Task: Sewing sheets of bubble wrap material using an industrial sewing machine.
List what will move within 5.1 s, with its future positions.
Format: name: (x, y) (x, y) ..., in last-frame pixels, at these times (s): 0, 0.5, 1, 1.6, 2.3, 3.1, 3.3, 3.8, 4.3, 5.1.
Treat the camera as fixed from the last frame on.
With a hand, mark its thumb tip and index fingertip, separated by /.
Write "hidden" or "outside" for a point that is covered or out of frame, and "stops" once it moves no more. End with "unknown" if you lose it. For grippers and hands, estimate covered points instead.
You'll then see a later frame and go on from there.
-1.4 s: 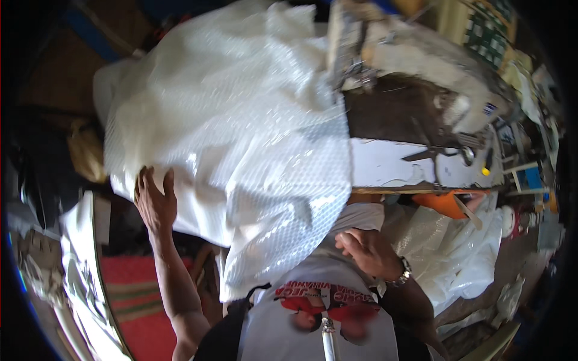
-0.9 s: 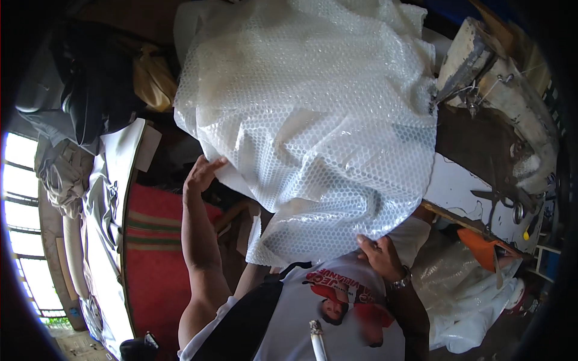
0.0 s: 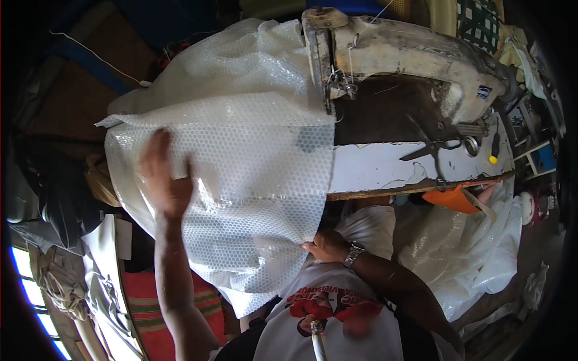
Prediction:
large translucent bubble wrap sheet: (235, 158) (239, 145) (221, 145) (217, 147) (236, 147) (242, 153) (239, 155) (239, 156) (240, 154) (255, 143)
left hand: (182, 156)/(165, 136) (277, 145)/(288, 135) (290, 145)/(296, 132) (292, 145)/(300, 137) (300, 149)/(310, 140) (320, 146)/(322, 136) (318, 140)/(325, 129) (287, 145)/(293, 134) (317, 160)/(325, 139) (321, 159)/(324, 145)
right hand: (302, 248)/(315, 248) (459, 175)/(462, 163) (459, 154)/(463, 140) (340, 148)/(324, 130) (308, 204)/(310, 173) (308, 201)/(313, 167) (309, 195)/(318, 159) (311, 203)/(322, 164) (315, 211)/(322, 171) (322, 206)/(326, 169)

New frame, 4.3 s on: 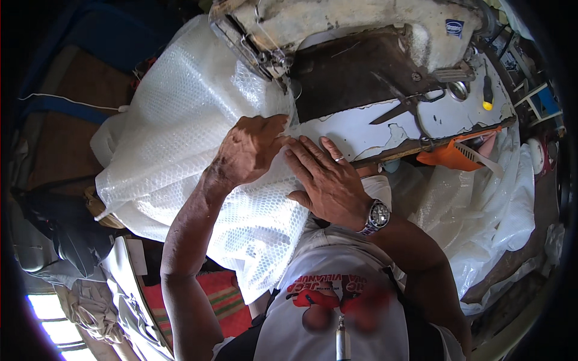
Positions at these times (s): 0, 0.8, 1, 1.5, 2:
large translucent bubble wrap sheet: (201, 153) (212, 139) (210, 140) (204, 150) (200, 151)
left hand: (282, 141)/(286, 118) (288, 140)/(289, 124) (287, 135)/(287, 117) (289, 138)/(286, 126) (293, 135)/(280, 99)
right hand: (290, 195)/(290, 152) (296, 189)/(294, 149) (294, 183)/(293, 145) (313, 110)/(291, 93) (310, 116)/(295, 101)

